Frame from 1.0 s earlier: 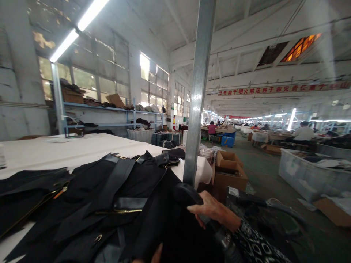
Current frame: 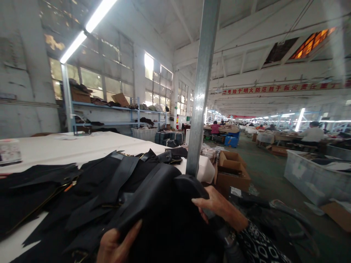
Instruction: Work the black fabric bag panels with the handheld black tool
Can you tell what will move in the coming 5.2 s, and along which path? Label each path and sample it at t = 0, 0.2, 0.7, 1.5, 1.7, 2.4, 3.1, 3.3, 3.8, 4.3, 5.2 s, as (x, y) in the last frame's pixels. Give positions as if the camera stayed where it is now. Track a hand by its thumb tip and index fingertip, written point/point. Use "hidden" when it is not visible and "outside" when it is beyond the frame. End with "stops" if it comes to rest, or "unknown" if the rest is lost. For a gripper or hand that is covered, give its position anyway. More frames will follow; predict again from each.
handheld black tool: (195, 190) (201, 179) (208, 189) (192, 216) (193, 218) (199, 213) (202, 217) (196, 226) (203, 234) (187, 239) (193, 249)
black fabric bag panel with gold zipper: (163, 218) (169, 209) (133, 181) (120, 199) (123, 201) (117, 188) (145, 200) (148, 203) (154, 206) stops
left hand: (141, 219)/(138, 217) (145, 199)/(141, 206) (133, 193)/(124, 208) (134, 233)/(121, 226) (131, 233)/(130, 231) (144, 192)/(147, 188) (152, 218)/(154, 206) (161, 225)/(165, 212) (164, 239)/(169, 217) (159, 241)/(164, 221) (161, 242)/(164, 221)
right hand: (193, 200)/(199, 208) (200, 188)/(207, 201) (207, 198)/(215, 210) (195, 240)/(202, 244) (197, 242)/(201, 246) (203, 234)/(209, 243) (205, 237)/(207, 228) (200, 250)/(202, 249) outside/(207, 260) outside/(194, 262) outside

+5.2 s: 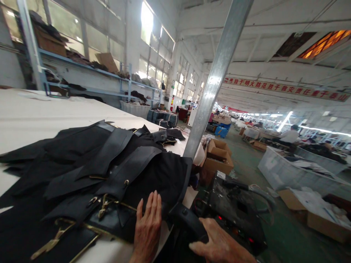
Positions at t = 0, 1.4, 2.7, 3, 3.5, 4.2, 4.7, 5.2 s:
handheld black tool: (188, 221) (147, 199) (185, 179) (172, 172) (188, 162) (206, 179) (211, 190) (191, 191)
black fabric bag panel with gold zipper: (149, 183) (158, 175) (158, 183) (154, 191) (147, 183) (147, 146) (145, 165) (141, 168)
left hand: (155, 213)/(159, 195) (121, 190)/(124, 185) (147, 158)/(148, 156) (150, 163)/(150, 156) (117, 152)/(116, 147) (143, 135)/(156, 133) (148, 193)/(153, 183) (146, 196)/(151, 189)
right hand: (194, 250)/(191, 243) (150, 223)/(152, 215) (187, 197)/(186, 195) (174, 190)/(174, 191) (185, 175)/(189, 181) (206, 196)/(210, 201) (212, 206)/(215, 211) (194, 206)/(194, 205)

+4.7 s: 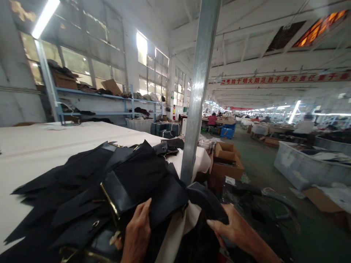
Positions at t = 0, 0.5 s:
handheld black tool: (207, 202) (189, 205)
right hand: (209, 222)/(213, 227) (193, 223)/(193, 221)

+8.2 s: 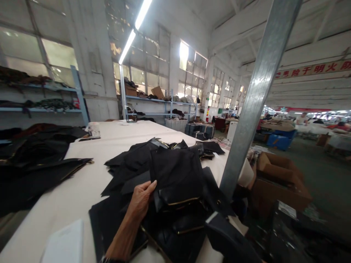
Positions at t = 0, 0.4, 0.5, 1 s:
handheld black tool: hidden (193, 237) (187, 234) (196, 223)
left hand: (159, 180)/(158, 189) (161, 200)/(161, 210) (162, 201)/(160, 213) (166, 206)/(168, 209)

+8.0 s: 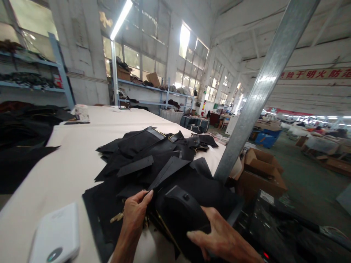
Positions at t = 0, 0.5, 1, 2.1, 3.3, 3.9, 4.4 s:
handheld black tool: (186, 209) (182, 186) (172, 200) (209, 207) outside outside outside
black fabric bag panel with gold zipper: (195, 191) (191, 207) (197, 198) (188, 208) (192, 213) (200, 222) (200, 231)
left hand: (155, 189)/(155, 193) (158, 195)/(158, 197) (161, 200)/(161, 200) (164, 194)/(162, 195) outside outside outside
right hand: (191, 235)/(190, 232) (181, 201)/(187, 208) (173, 219)/(176, 221) (210, 229)/(215, 232) outside outside outside

